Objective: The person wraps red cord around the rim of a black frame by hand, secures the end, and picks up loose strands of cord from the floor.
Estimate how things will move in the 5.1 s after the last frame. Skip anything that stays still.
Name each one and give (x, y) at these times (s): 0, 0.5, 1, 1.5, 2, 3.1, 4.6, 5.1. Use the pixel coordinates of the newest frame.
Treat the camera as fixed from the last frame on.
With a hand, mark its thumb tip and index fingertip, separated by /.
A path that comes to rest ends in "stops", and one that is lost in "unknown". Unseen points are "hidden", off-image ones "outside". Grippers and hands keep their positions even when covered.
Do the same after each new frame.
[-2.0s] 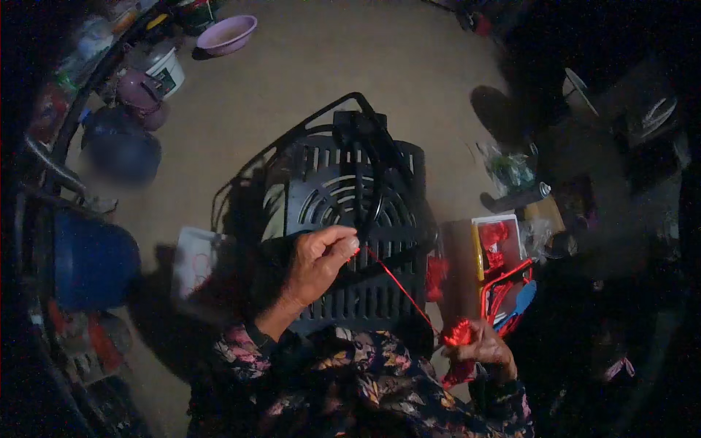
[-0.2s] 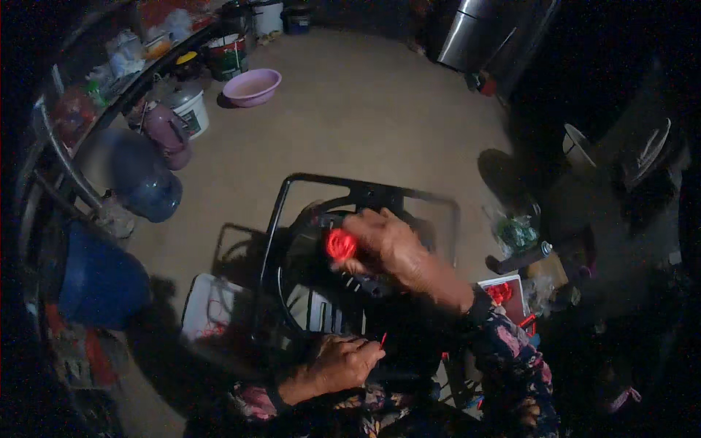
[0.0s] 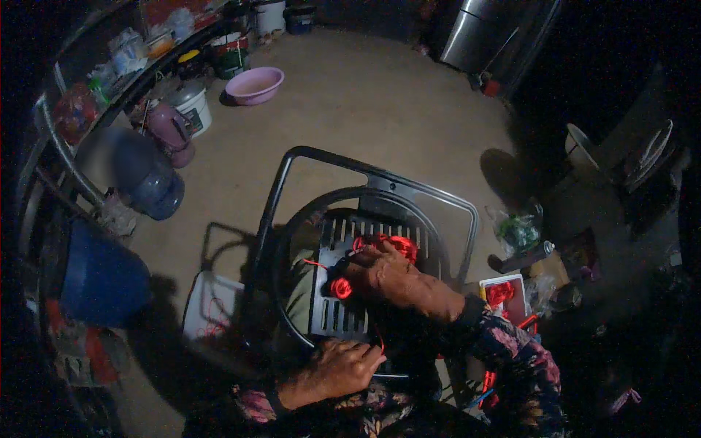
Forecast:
black metal frame with ring: (361, 268) (370, 273) (343, 253) (343, 270) (346, 273) (360, 272) (348, 271) (347, 272)
bundle of red cord: (370, 261) (386, 289) (385, 293) (385, 288) (388, 292) (424, 334) (443, 407) (467, 400)
left hand: (382, 359)/(372, 357) (385, 363)/(378, 358) (370, 324)/(361, 328) (366, 314)/(357, 318) (371, 319)/(360, 324) (374, 329)/(374, 322) (389, 325)/(384, 308) (390, 325)/(383, 312)
right hand: (366, 285)/(345, 264) (398, 312)/(381, 302) (419, 334)/(411, 325) (398, 338)/(378, 326) (407, 335)/(380, 326) (435, 345)/(427, 321) (434, 424)/(432, 405) (455, 422)/(452, 396)

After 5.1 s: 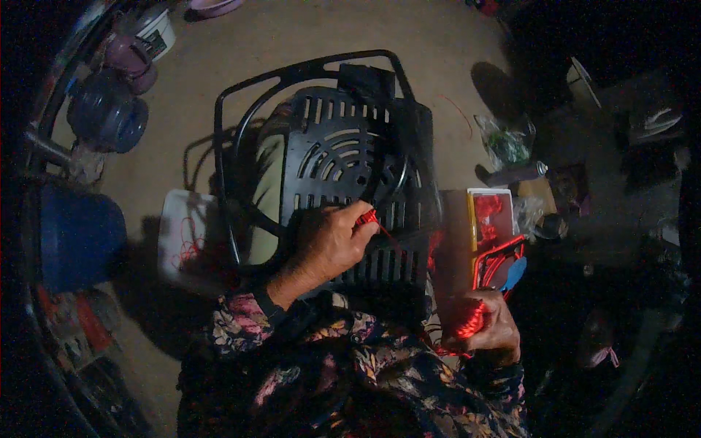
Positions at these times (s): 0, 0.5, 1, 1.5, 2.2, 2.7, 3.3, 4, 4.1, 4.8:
black metal frame with ring: (323, 162) (338, 167) (349, 172) (345, 181) (347, 182) (327, 170) (333, 166) (331, 163) stops
bundle of red cord: (466, 323) (465, 316) (416, 175) (376, 146) (367, 132) (439, 115) (488, 278) (434, 256) (433, 256) (444, 245)
left hand: (375, 226)/(367, 210) (387, 240)/(374, 234) (371, 256)/(366, 253) (375, 272)/(371, 252) (375, 267)/(367, 255) (371, 243)/(359, 240) (382, 208)/(380, 214) (385, 204)/(387, 209) (386, 205)/(388, 209) (392, 203)/(397, 208)
right hand: (452, 350)/(448, 316) (447, 347)/(449, 289) (411, 202)/(403, 178) (374, 170)/(369, 151) (358, 156)/(348, 133) (423, 135)/(423, 104) (478, 286)/(490, 261) (420, 256)/(429, 247) (421, 258)/(430, 249) (426, 234)/(441, 234)

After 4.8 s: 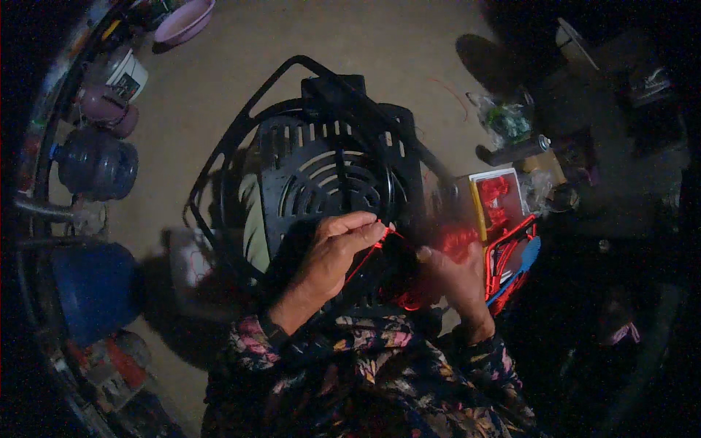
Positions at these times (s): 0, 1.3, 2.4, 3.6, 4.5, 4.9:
black metal frame with ring: (312, 188) (302, 199) (293, 204) (317, 206) stops
bundle of red cord: (440, 257) (427, 259) (410, 254) (431, 277) (430, 270) (433, 282)
left hand: (380, 225)/(388, 226) (364, 231)/(375, 228) (363, 222)/(370, 221) (389, 242)/(394, 242) (390, 246)/(396, 250) (390, 245)/(398, 249)
right hand: (420, 249)/(438, 244) (400, 272)/(414, 230) (390, 260)/(396, 230) (414, 256)/(430, 263) (412, 253)/(419, 263) (414, 276)/(431, 280)

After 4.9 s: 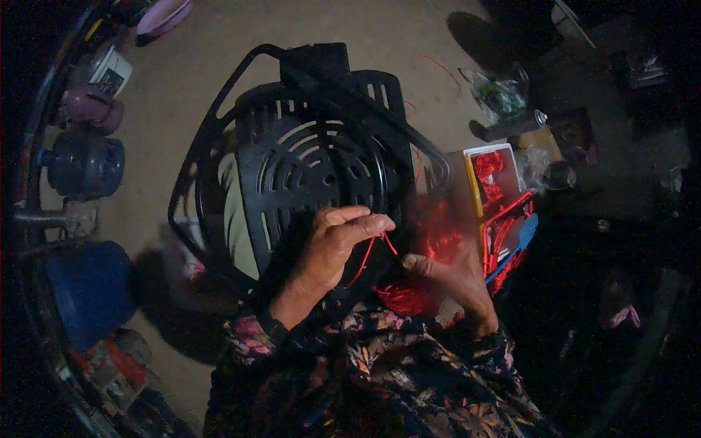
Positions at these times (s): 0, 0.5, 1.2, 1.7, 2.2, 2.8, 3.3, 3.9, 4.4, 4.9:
black metal frame with ring: (299, 182) (303, 179) (294, 184) (293, 181) (296, 180) (298, 180) (301, 180) (300, 181) (305, 181) (315, 180)
bundle of red cord: (429, 261) (462, 238) (398, 231) (398, 215) (392, 221) (397, 215) (461, 232) (451, 242) (458, 241) (469, 240)
left hand: (381, 220)/(389, 225) (374, 208)/(390, 222) (355, 251)/(376, 232) (351, 249)/(358, 230) (365, 240)/(371, 223) (379, 238)/(385, 223) (385, 237)/(394, 223) (385, 239)/(391, 226) (389, 244)/(392, 227) (397, 247)/(398, 238)
right hand: (408, 254)/(427, 259) (441, 246)/(451, 215) (414, 226)/(401, 213) (418, 211)/(406, 201) (415, 216)/(407, 209) (421, 212)/(413, 199) (443, 242)/(448, 216) (423, 254)/(435, 249) (426, 259)/(435, 237) (443, 246)/(456, 230)

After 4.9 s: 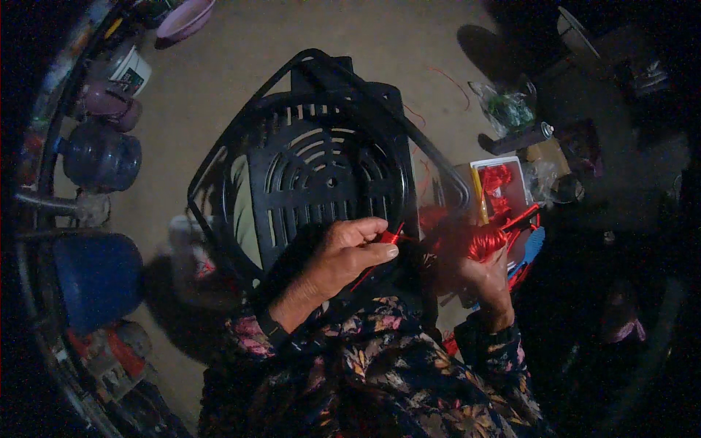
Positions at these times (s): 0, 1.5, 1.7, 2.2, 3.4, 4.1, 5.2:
black metal frame with ring: (320, 184) (320, 184) (322, 181) (331, 190) (307, 170) (297, 177) (296, 165)
bundle of red cord: (469, 246) (334, 145) (306, 67) (317, 150) (358, 180) (355, 192) (452, 301)
left hand: (395, 249)/(398, 242) (371, 263)/(368, 262) (365, 267)/(367, 264) (380, 274)/(364, 278) (346, 234)/(335, 243) (341, 232)/(328, 240) (346, 210)/(343, 216)
right hand: (442, 252)/(456, 237) (338, 172)/(322, 126) (298, 107)/(286, 68) (340, 140)/(302, 120) (394, 239)/(388, 231) (401, 232)/(377, 231) (465, 278)/(439, 269)

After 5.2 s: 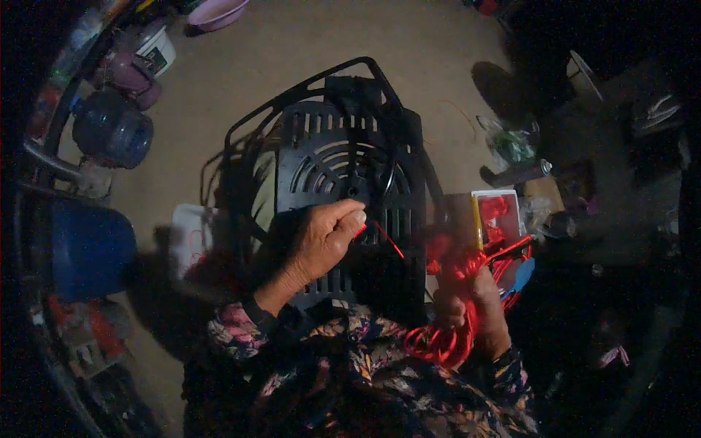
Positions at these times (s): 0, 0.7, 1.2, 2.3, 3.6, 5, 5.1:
black metal frame with ring: (323, 170) (318, 173) (322, 175) (341, 168) (321, 174) (315, 176) (315, 176)
bundle of red cord: (455, 307) (430, 308) (429, 250) (334, 165) (369, 182) (361, 219) (361, 219)
left hand: (365, 217)/(359, 223) (373, 239)/(363, 229) (380, 249)/(370, 237) (374, 262)/(362, 265) (352, 238)/(348, 240) (348, 232)/(344, 236) (349, 232)/(345, 235)
right hand: (469, 285)/(444, 278) (416, 327)/(415, 300) (414, 274)/(410, 243) (349, 170)/(329, 142) (399, 245)/(375, 231) (383, 271)/(370, 241) (379, 273)/(367, 242)

